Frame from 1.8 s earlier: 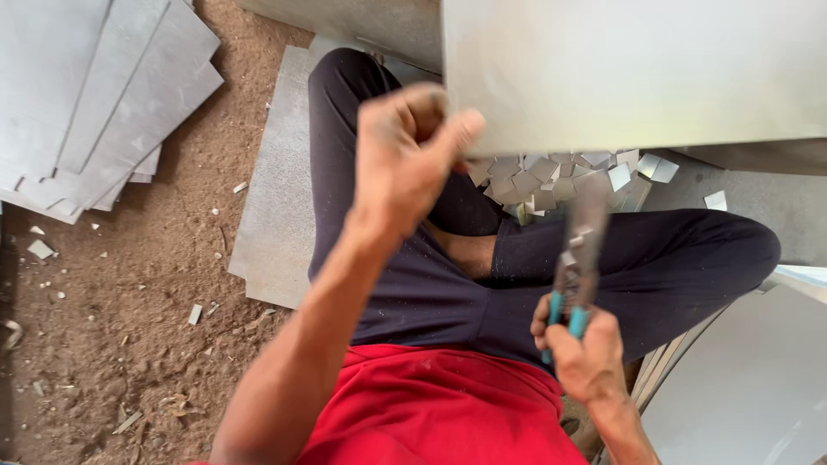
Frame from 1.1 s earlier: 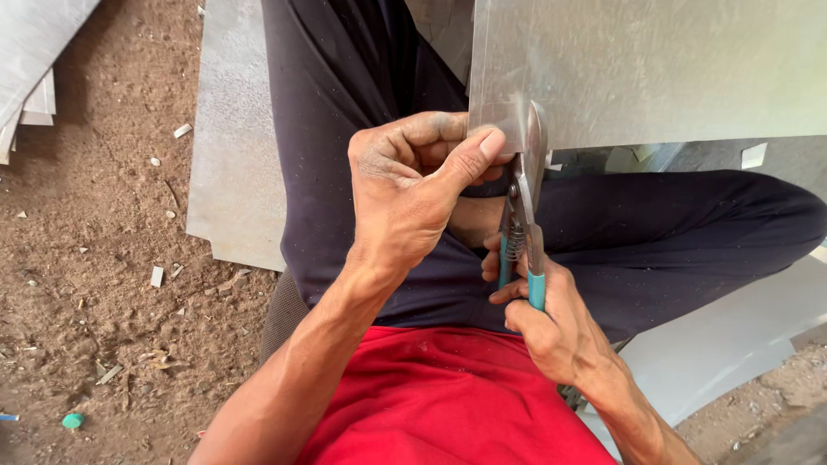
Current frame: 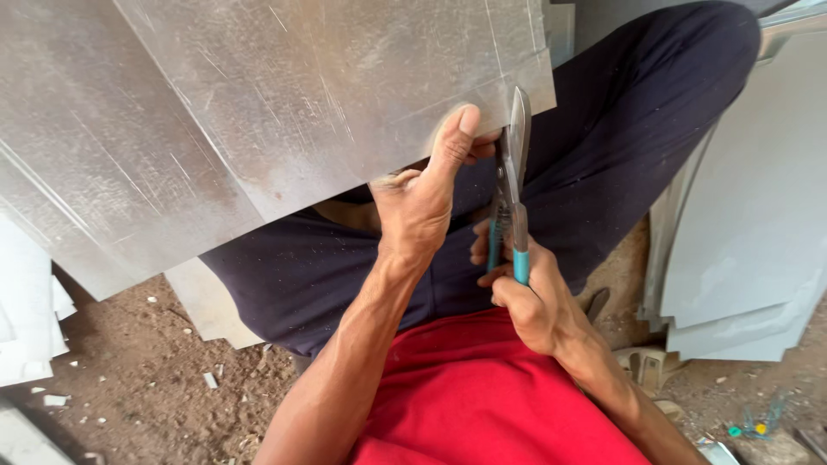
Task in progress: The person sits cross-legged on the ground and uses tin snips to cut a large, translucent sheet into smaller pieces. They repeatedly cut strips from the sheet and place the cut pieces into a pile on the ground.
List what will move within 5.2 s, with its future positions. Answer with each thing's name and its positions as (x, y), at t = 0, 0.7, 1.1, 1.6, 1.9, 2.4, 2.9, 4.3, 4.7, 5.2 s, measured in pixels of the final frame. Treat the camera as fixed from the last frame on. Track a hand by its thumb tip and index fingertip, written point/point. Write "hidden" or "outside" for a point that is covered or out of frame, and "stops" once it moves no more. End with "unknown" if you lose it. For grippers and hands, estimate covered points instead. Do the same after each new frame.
tin snips with teal handles: (512, 194) (515, 187) (508, 215) (422, 204) (408, 187) (452, 189) (534, 174) (531, 178) (438, 186) (412, 169)
large grey metal sheet: (258, 110) (226, 113) (219, 111) (397, 40) (386, 39) (444, 34) (284, 64) (223, 68) outside (376, 5)
left hand: (471, 124)/(473, 109) (438, 105)/(437, 103) (204, 167)/(198, 148) (285, 160)/(297, 143) (293, 160)/(304, 145) (271, 28)/(308, 86) (501, 91)/(499, 73) (3, 230)/outside (301, 133)/(309, 118) (297, 132)/(306, 117)
right hand: (504, 286)/(479, 235) (535, 252)/(531, 244) (520, 269)/(510, 270) (449, 292)/(414, 252) (437, 278)/(410, 244) (483, 269)/(472, 261) (517, 264)/(492, 214) (532, 244)/(523, 244) (465, 274)/(430, 240) (438, 258)/(403, 209)

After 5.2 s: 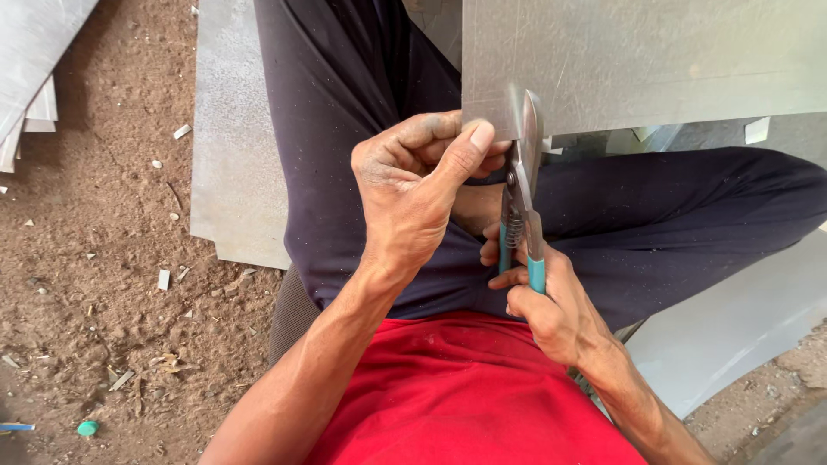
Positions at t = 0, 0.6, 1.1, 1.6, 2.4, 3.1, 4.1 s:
tin snips with teal handles: (522, 204) (518, 206) (613, 261) (612, 235) (584, 268) (522, 206) (606, 251)
large grey metal sheet: (640, 62) (644, 93) (485, 66) (504, 88) (541, 89) (642, 82) (544, 14)
left hand: (474, 131)/(479, 119) (502, 7)/(469, 71) (615, 165)/(610, 152) (623, 176)/(621, 158) (449, 118)/(449, 95) (469, 139)/(477, 125) (647, 136)/(635, 134)
right hand: (518, 298)/(488, 236) (516, 284)/(510, 281) (577, 327)/(557, 276) (583, 308)/(564, 280) (571, 318)/(558, 314) (518, 297)/(487, 243) (570, 311)/(552, 261)

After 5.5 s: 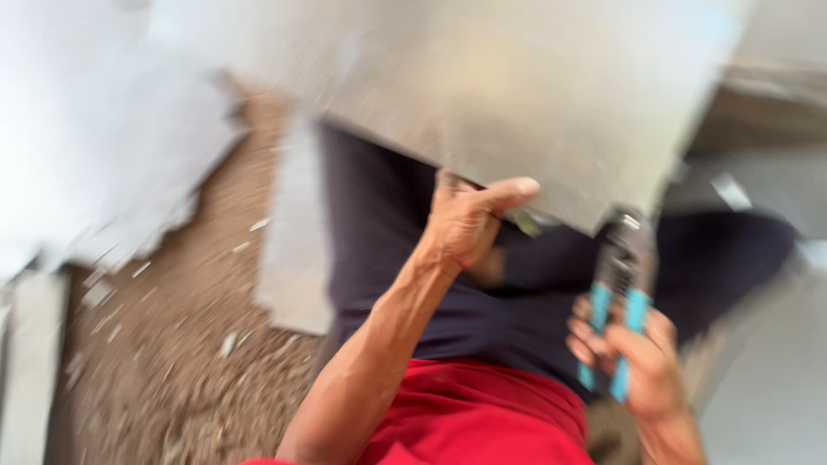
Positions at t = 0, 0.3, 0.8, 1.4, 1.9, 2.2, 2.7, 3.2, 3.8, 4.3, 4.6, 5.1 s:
tin snips with teal handles: (619, 291) (499, 263) (459, 273) (546, 256) (545, 237) (520, 245) (500, 222) (507, 228) (599, 286) (593, 281) (595, 277) (619, 286)
large grey metal sheet: (478, 78) (300, 78) outside stops
large grey metal sheet: hidden hidden outside outside outside (578, 22) (552, 81) (543, 90) (436, 108) (466, 126) (479, 120) (451, 105)
left hand: (526, 179)/(507, 152) (244, 214)/(217, 177) (264, 49)/outside outside outside (425, 135)/(423, 113) (437, 161)/(443, 151) (442, 153)/(450, 146) (545, 186)/(548, 193) (589, 207)/(590, 206) (602, 194)/(603, 192) (558, 208)/(548, 204)
right hand: (601, 337)/(583, 311) (503, 329)/(481, 304) (467, 332)/(454, 325) (538, 325)/(526, 310) (536, 309)/(526, 294) (527, 313)/(509, 299) (495, 304)/(475, 259) (505, 295)/(495, 291) (572, 357)/(558, 310) (563, 350)/(550, 308) (564, 330)/(553, 328) (598, 346)/(590, 342)

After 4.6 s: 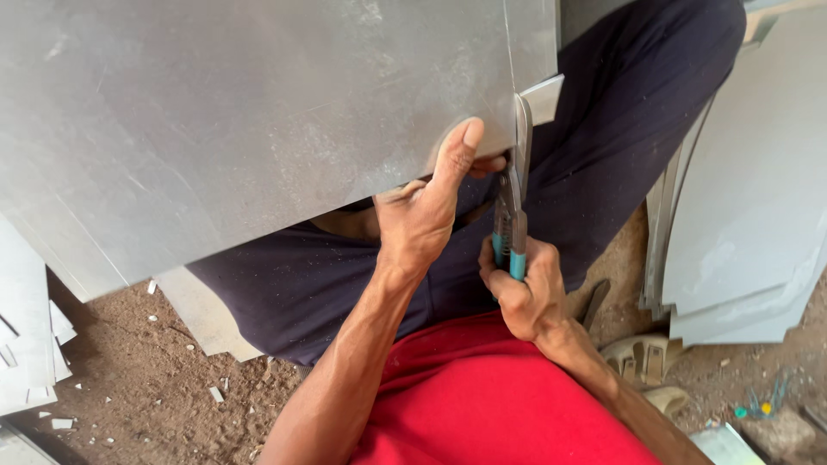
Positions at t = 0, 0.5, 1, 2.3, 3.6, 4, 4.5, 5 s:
tin snips with teal handles: (514, 196) (542, 194) (469, 228) (516, 204) (523, 220) (410, 223) (365, 218) (375, 208)
large grey metal sheet: (265, 114) (229, 97) (447, 16) (250, 103) (130, 122) (308, 52) (316, 58) (305, 67)
left hand: (465, 131)/(470, 117) (431, 159)/(423, 151) (323, 162)/(336, 148) (470, 101)/(475, 93) outside (234, 187)/(250, 170) (247, 181)/(256, 169) (221, 148)/(241, 164)
right hand: (503, 272)/(494, 270) (543, 270)/(536, 264) (491, 307)/(458, 274) (503, 284)/(477, 236) (511, 280)/(498, 275) (441, 307)/(409, 271) (393, 312)/(359, 256) (400, 287)/(398, 285)

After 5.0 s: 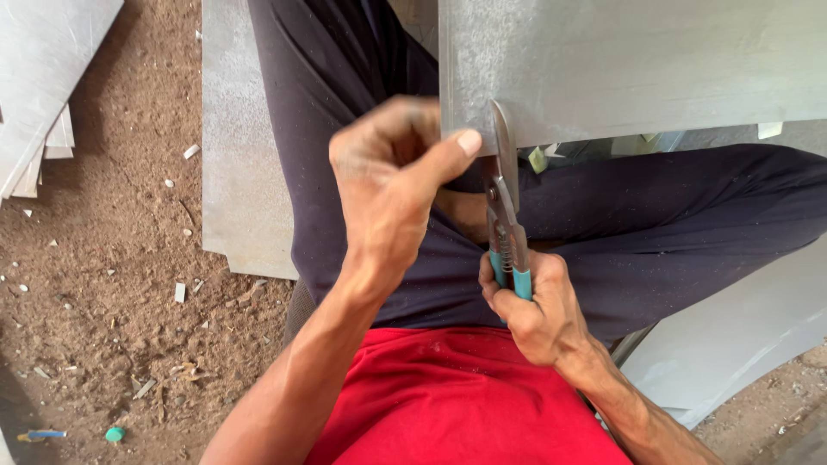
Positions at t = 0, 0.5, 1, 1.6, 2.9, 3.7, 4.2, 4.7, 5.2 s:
tin snips with teal handles: (505, 209) (620, 250) (617, 229) (646, 257) (547, 204) (619, 223) (633, 212) (661, 255) (578, 188)
large grey metal sheet: (631, 67) outside (575, 40) (535, 32) (647, 47) (545, 34) (551, 27) outside outside
left hand: (470, 96)/(465, 118) (574, 140)/(559, 170) (620, 163)/(615, 150) (705, 141)/(648, 107) (501, 139)/(503, 138) (648, 135)/(643, 129) (654, 140)/(649, 126) (702, 137)/(675, 115) (241, 101)/(196, 44)
right hand: (502, 292)/(493, 289) (585, 322)/(564, 270) (588, 310)/(570, 264) (607, 310)/(594, 299) (540, 285)/(527, 277) (581, 292)/(569, 239) (597, 273)/(579, 261) (620, 298)/(604, 280) (566, 270)/(543, 245)

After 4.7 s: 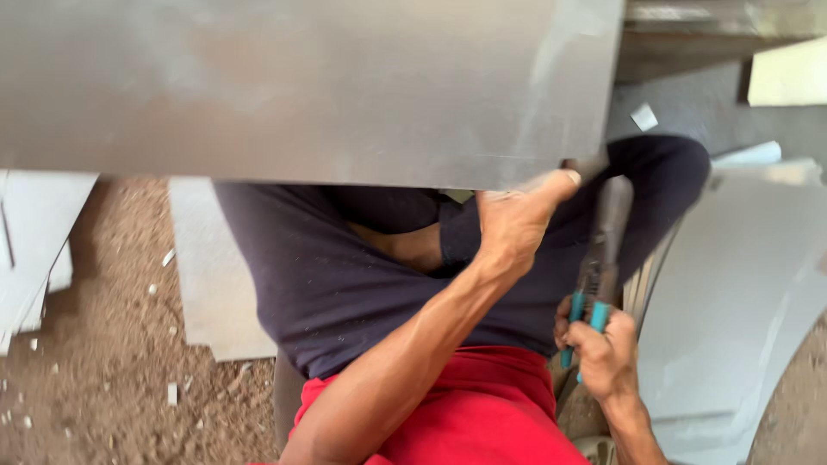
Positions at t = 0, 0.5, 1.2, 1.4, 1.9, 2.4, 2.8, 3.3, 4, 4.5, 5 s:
tin snips with teal handles: (598, 271) (496, 224) (487, 234) (512, 248) (480, 258) (465, 234) (483, 243) (538, 234) (538, 239) (539, 268) (446, 234)
large grey metal sheet: (310, 88) (203, 59) outside outside outside outside outside outside outside outside hidden
large grey metal sheet: hidden outside outside outside (490, 72) (487, 91) (479, 95) (351, 117) (334, 118) (429, 105) (500, 98)
left hand: (575, 167)/(556, 153) (204, 201)/(170, 167) outside (355, 106)/(323, 74) (385, 185)/(390, 176) (383, 190)/(388, 183) (337, 95)/(362, 138) (517, 163)/(511, 153) (511, 159)/(499, 154) (295, 144)/(304, 136) (377, 172)/(380, 163)
right hand: (572, 318)/(556, 304) (506, 297)/(485, 279) (492, 299)/(474, 290) (513, 300)/(504, 289) (492, 337)/(458, 298) (482, 300)/(465, 288) (505, 299)/(488, 286) (516, 312)/(496, 266) (546, 301)/(539, 292) (532, 324)/(518, 320) (458, 319)/(427, 272)

